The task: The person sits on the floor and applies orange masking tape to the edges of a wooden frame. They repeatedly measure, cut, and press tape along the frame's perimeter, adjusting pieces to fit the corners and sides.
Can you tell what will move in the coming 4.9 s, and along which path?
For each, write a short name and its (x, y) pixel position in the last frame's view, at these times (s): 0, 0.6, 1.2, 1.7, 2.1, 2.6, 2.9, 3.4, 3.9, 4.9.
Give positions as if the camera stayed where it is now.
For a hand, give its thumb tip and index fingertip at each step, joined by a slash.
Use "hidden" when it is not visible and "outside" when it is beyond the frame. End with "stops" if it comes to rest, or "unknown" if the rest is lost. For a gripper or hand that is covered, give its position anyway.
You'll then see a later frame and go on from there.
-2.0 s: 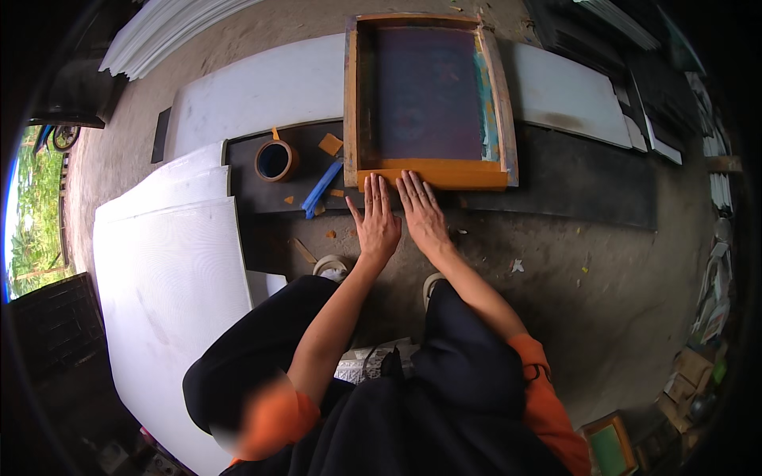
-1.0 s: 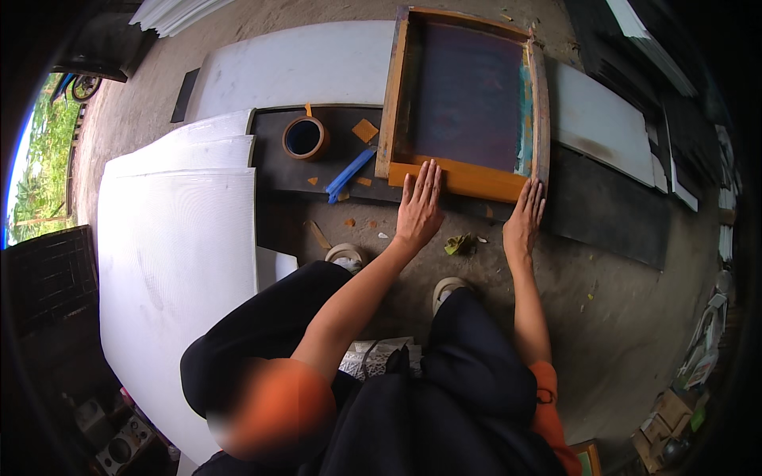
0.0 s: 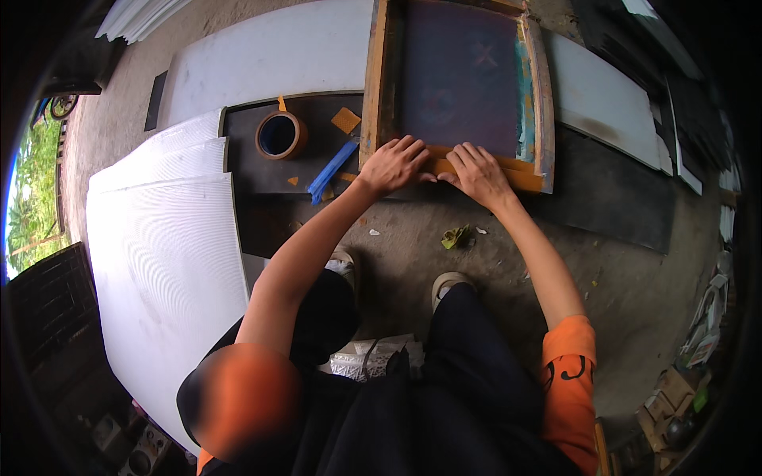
left hand: (433, 177)/(424, 156) (421, 176)/(417, 154) (399, 172)/(404, 152) (384, 172)/(404, 151) (388, 178)/(384, 139) (379, 174)/(387, 145) (389, 175)/(385, 143) (376, 160)/(358, 136) (370, 162)/(359, 140) (369, 159)/(361, 138)
right hand: (440, 176)/(454, 158) (458, 184)/(473, 162) (521, 194)/(532, 172) (513, 193)/(522, 171) (459, 188)/(471, 164) (397, 178)/(403, 153) (505, 189)/(522, 157) (445, 194)/(447, 164) (441, 186)/(473, 159) (383, 178)/(382, 153)

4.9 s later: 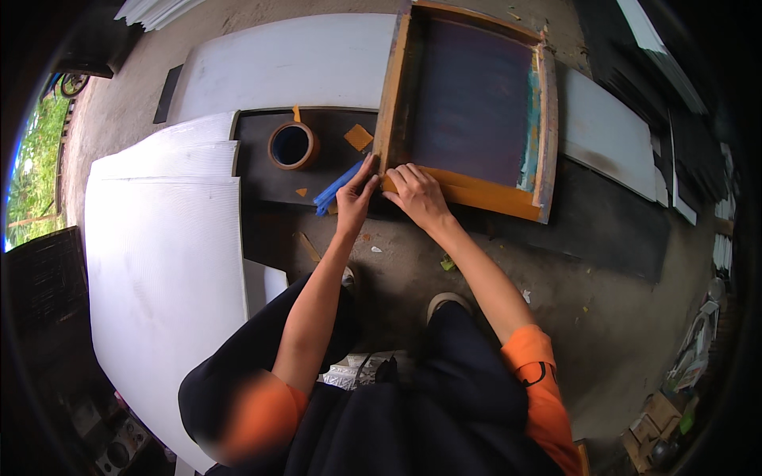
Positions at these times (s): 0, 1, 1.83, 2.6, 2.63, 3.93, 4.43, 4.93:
wooden screen printing frame: (469, 107) (477, 111) outside (481, 149) (474, 145) (472, 132) stops
left hand: (377, 178)/(371, 156) (400, 157)/(382, 149) outside (380, 165)/(359, 140) (375, 162)/(354, 137) (371, 141)/(360, 113) (283, 176)/(277, 158) (299, 180)/(294, 165)
right hand: (390, 197)/(391, 173) (470, 179)/(468, 185) (701, 207)/(705, 194) (574, 189)/(593, 175) (569, 186)/(589, 172) (560, 179)/(579, 162) (351, 117)/(334, 100) (325, 104)/(327, 96)

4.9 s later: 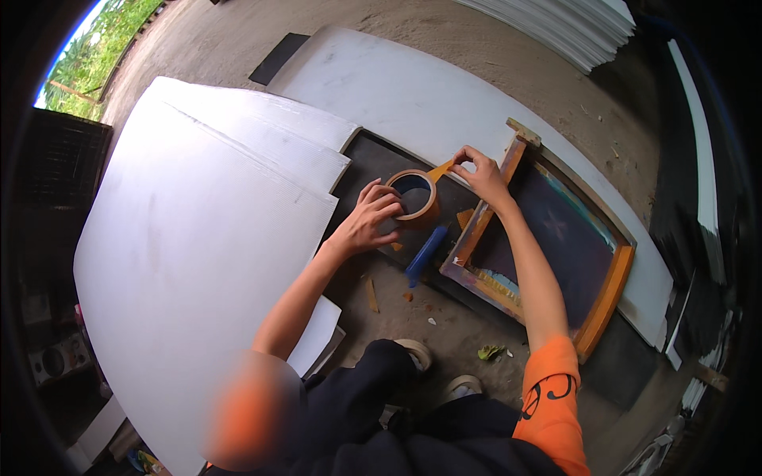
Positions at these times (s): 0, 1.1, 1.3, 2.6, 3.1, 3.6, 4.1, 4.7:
roll of orange tape: (412, 196) (453, 266) (426, 252) (427, 248) (421, 238) (407, 230) (409, 230) (425, 239)
long strip of orange tape: hidden (537, 304) (516, 303) (511, 299) (509, 296) (507, 296) (522, 311) (520, 306)
left hand: (398, 229)/(400, 214) (481, 272)/(462, 256) (451, 250)/(425, 241) (447, 240)/(426, 236) (448, 239)/(430, 234) (440, 242)/(437, 244) (439, 245)/(439, 246) (388, 252)/(386, 224)
right hand: (451, 169)/(455, 162) (596, 345)/(595, 342) (578, 346)/(589, 340) (567, 337)/(575, 347) (571, 341)/(577, 349) (573, 341)/(582, 354) (439, 282)/(459, 260) (424, 280)/(434, 278)

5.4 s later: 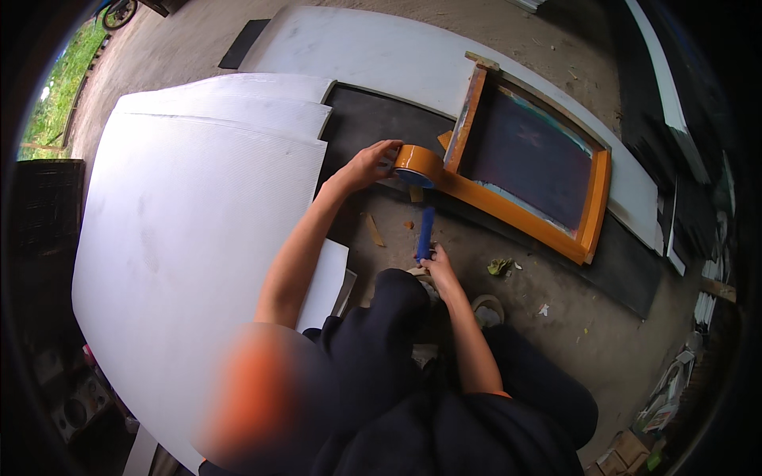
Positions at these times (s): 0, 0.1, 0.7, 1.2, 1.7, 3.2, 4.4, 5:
roll of orange tape: (417, 165) (417, 165) (408, 166) (407, 167) (400, 168) (413, 143) (390, 140) (390, 140)
blue utility knife: (425, 234) (444, 242) (457, 201) (454, 193) (480, 196) (420, 192) stops
long strip of orange tape: (514, 215) (514, 215) (514, 215) (514, 215) (514, 215) (514, 215) (523, 223) (519, 237)
left hand: (393, 175)/(403, 143) (394, 174)/(403, 143) (444, 168)/(436, 151) (452, 177)/(439, 161) (446, 172)/(432, 160) (432, 164)/(437, 150) (452, 187)/(453, 180) (440, 194)/(436, 186)
right hand: (417, 255)/(420, 247) (427, 257)/(429, 253) (448, 204)/(448, 211) (448, 202)/(447, 213) (469, 209)/(471, 217) (634, 266)/(634, 257) (584, 254)/(586, 253) (586, 266)/(587, 264)

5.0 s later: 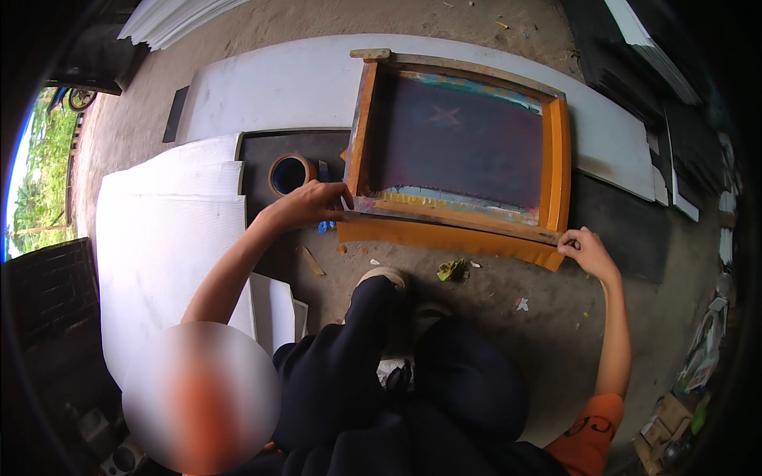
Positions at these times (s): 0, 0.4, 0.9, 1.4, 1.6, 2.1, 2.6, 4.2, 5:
long strip of orange tape: (452, 239) (458, 218) (454, 217) stops
left hand: (349, 216)/(346, 208) (363, 194)/(362, 188) (361, 189)/(362, 185) (360, 193)/(363, 188) (358, 192)/(360, 189) (360, 192)/(361, 188) (361, 192)/(361, 189) (465, 220)/(491, 223) (514, 224)/(534, 234)
right hand: (561, 249)/(563, 246) (558, 227)/(561, 228) (552, 221)/(556, 222) (547, 222)/(550, 225) (546, 223)/(549, 223) (545, 223)/(548, 224) (544, 221)/(547, 223) (552, 199)/(567, 185) (551, 197)/(567, 185)

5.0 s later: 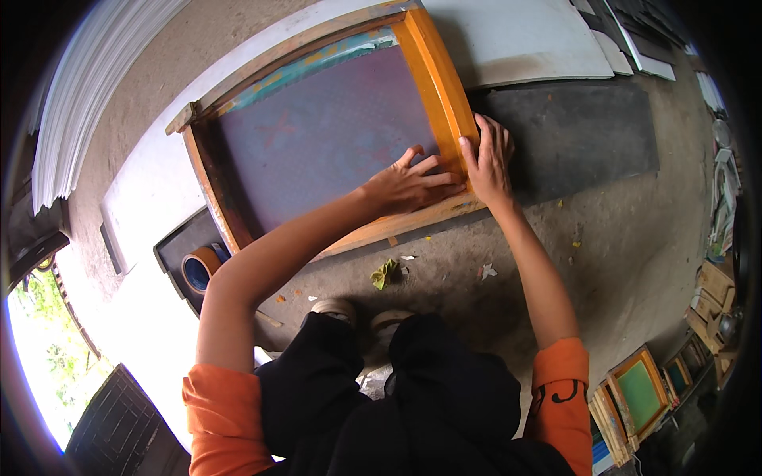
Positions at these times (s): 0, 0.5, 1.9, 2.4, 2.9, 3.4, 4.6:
left hand: (430, 194)/(461, 193) (425, 193)/(459, 183) (243, 238)/(225, 220) (242, 233)/(229, 219) stops
right hand: (461, 140)/(476, 114) (460, 139)/(477, 117) (378, 210)/(343, 224) (328, 230)/(305, 238) (320, 232)/(301, 239) (305, 236)/(293, 240) (274, 260)/(279, 256)

